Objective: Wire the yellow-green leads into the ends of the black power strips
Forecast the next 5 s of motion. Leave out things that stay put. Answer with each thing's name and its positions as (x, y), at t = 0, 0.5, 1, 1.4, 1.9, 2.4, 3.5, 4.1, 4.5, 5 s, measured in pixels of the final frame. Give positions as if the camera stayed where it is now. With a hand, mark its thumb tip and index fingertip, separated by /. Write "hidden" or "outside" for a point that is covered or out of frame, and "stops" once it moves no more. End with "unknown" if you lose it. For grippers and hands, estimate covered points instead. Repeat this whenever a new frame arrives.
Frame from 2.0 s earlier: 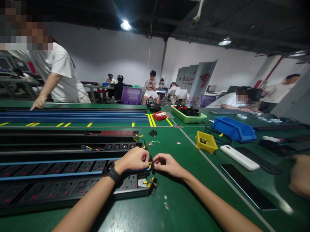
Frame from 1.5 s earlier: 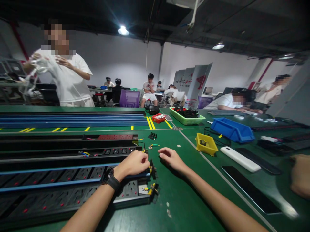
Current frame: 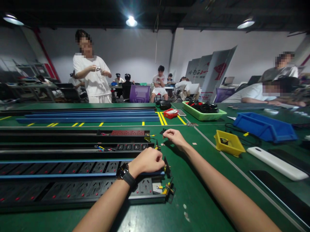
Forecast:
black end plate with holes: (163, 131) hidden hidden hidden hidden (164, 132) (159, 133) (157, 134) stops
short yellow-green lead: (164, 139) (152, 136) (152, 136) (153, 136) (153, 136) (158, 140) stops
right hand: (163, 134)/(163, 135) (156, 137)/(155, 136) (157, 137)/(155, 135) (157, 136)/(155, 136) (156, 137)/(155, 136) (165, 135)/(162, 131) (161, 134)/(159, 133) (156, 137)/(155, 134) (155, 137)/(154, 135) (172, 168)/(169, 165)

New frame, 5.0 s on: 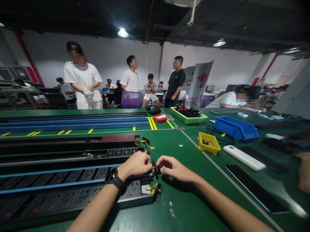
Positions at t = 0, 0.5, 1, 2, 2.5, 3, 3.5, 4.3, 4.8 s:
black end plate with holes: (157, 191) (175, 193) (177, 163) (194, 166) stops
black end plate with holes: (155, 169) (155, 169) (155, 169) (177, 163) (186, 157) (185, 158) (189, 158) stops
left hand: (148, 165)/(147, 169) (148, 174)/(149, 178) (153, 189)/(155, 187) (149, 184)/(152, 184) (150, 186)/(153, 185) (150, 185)/(152, 185) (148, 182)/(151, 183) (149, 184)/(152, 184) (149, 186)/(153, 185)
right hand: (160, 170)/(157, 168) (171, 182)/(170, 182) (179, 159)/(178, 161) (176, 158)/(175, 160) (184, 150)/(184, 153) (183, 151)/(182, 153) (162, 168)/(160, 165) (154, 188)/(154, 185) (156, 191)/(155, 186)

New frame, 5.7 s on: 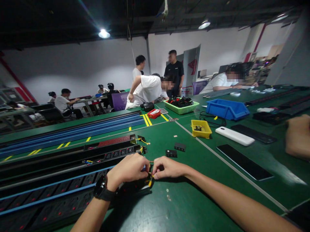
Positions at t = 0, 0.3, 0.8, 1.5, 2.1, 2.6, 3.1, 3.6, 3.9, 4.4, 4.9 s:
black end plate with holes: (141, 138) (141, 138) (141, 138) (141, 138) (141, 138) (141, 138) (141, 138) (148, 131) (150, 132) (153, 132) (153, 132)
short yellow-green lead: (145, 142) (145, 142) (145, 142) (145, 142) (145, 142) (145, 142) (145, 142) (145, 142) (145, 142) (147, 140) (160, 140)
short yellow-green lead: (151, 162) (151, 162) (151, 162) (147, 163) (153, 154) (163, 153) (172, 152) (179, 150) stops
left hand: (144, 173)/(147, 175) (149, 163)/(149, 165) (148, 160)/(147, 161) (143, 162)/(143, 164) (153, 155)/(153, 157) (141, 150)/(143, 150) (130, 149)/(132, 152) stops
right hand: (154, 180)/(153, 178) (152, 162)/(155, 167) (175, 141)/(176, 145) (176, 144)/(177, 147) (154, 157)/(151, 152) (167, 146)/(166, 148) (159, 143)/(158, 142) (151, 133)/(150, 134) (148, 136)/(150, 138) (149, 142)/(150, 144) unknown

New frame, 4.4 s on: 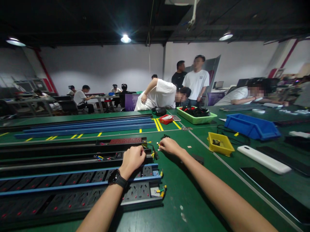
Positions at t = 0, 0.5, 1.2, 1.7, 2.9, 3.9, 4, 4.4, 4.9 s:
short yellow-green lead: (160, 145) (180, 148) stops

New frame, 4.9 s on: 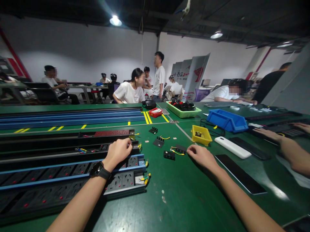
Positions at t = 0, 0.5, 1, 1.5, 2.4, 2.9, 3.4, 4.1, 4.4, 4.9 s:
left hand: (130, 145)/(129, 147) (129, 145)/(129, 147) (129, 145)/(129, 147) (129, 145)/(130, 147) (129, 145)/(129, 147) (129, 146)/(129, 147) (129, 146)/(130, 147) (143, 140)/(142, 141) (134, 140)/(134, 142) (136, 139)/(136, 140)
right hand: (189, 151)/(188, 152) (188, 152)/(190, 154) (189, 147)/(190, 149) (179, 147)/(180, 147) (174, 151)/(175, 151) (175, 151)/(176, 150) (175, 152)/(178, 153) (146, 140)/(147, 137) (143, 140)/(144, 139) (142, 145)/(140, 143)

